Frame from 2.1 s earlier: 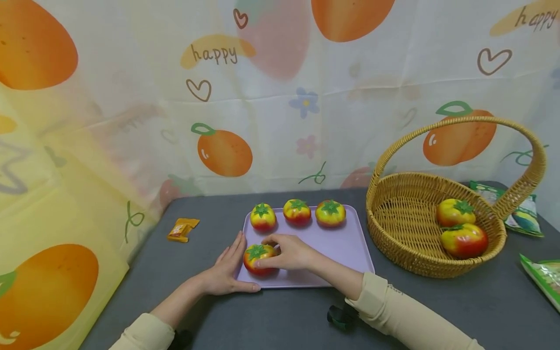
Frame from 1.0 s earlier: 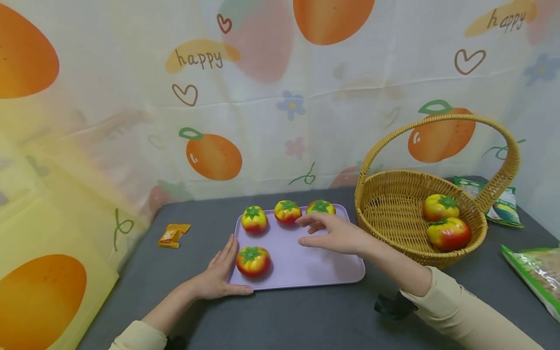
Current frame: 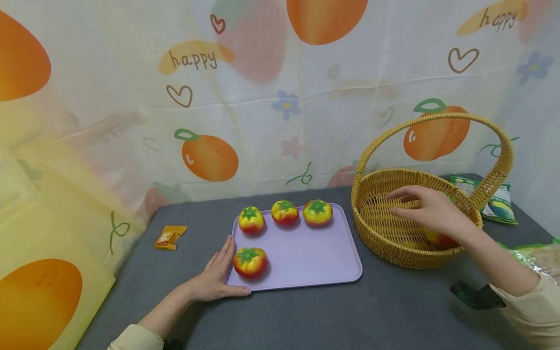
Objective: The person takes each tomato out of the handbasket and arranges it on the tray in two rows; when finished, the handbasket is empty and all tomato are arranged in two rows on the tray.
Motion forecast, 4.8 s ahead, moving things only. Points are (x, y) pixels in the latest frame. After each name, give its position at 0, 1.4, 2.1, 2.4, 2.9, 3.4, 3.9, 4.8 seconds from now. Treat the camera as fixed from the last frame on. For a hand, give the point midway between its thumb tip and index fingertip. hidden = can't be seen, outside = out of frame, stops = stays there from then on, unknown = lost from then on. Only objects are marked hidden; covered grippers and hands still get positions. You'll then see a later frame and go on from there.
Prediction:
red and yellow tomato: hidden (433, 205) (430, 202) (419, 200) (403, 202) (390, 204) (375, 210) (328, 234)
right hand: (383, 204) (415, 200) (412, 199) (403, 196) (387, 199) (377, 202) (362, 207) (315, 233)

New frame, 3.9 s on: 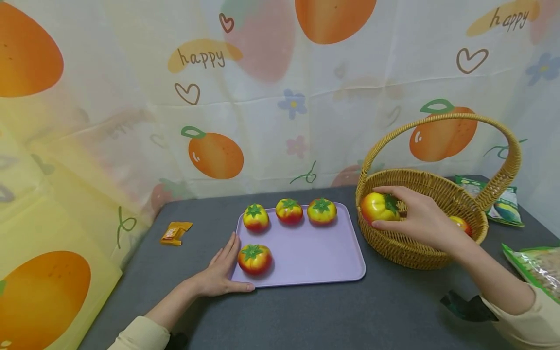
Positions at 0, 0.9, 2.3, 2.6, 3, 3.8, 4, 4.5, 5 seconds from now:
red and yellow tomato: (380, 210) (333, 233) (294, 255) stops
right hand: (366, 207) (320, 232) (283, 254) (283, 254) (291, 250) (346, 231) (360, 225) (407, 214) (421, 218)

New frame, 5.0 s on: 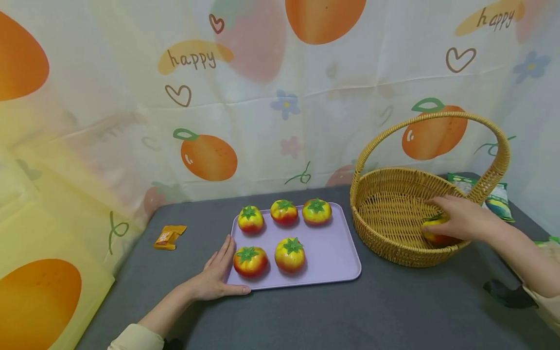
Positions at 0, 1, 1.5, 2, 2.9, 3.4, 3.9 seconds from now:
red and yellow tomato: (442, 231) (438, 230) (418, 227) (402, 219) (367, 229) (344, 244) (330, 251)
right hand: (415, 216) (416, 223) (397, 221) (383, 216) (349, 225) (327, 242) (315, 250)

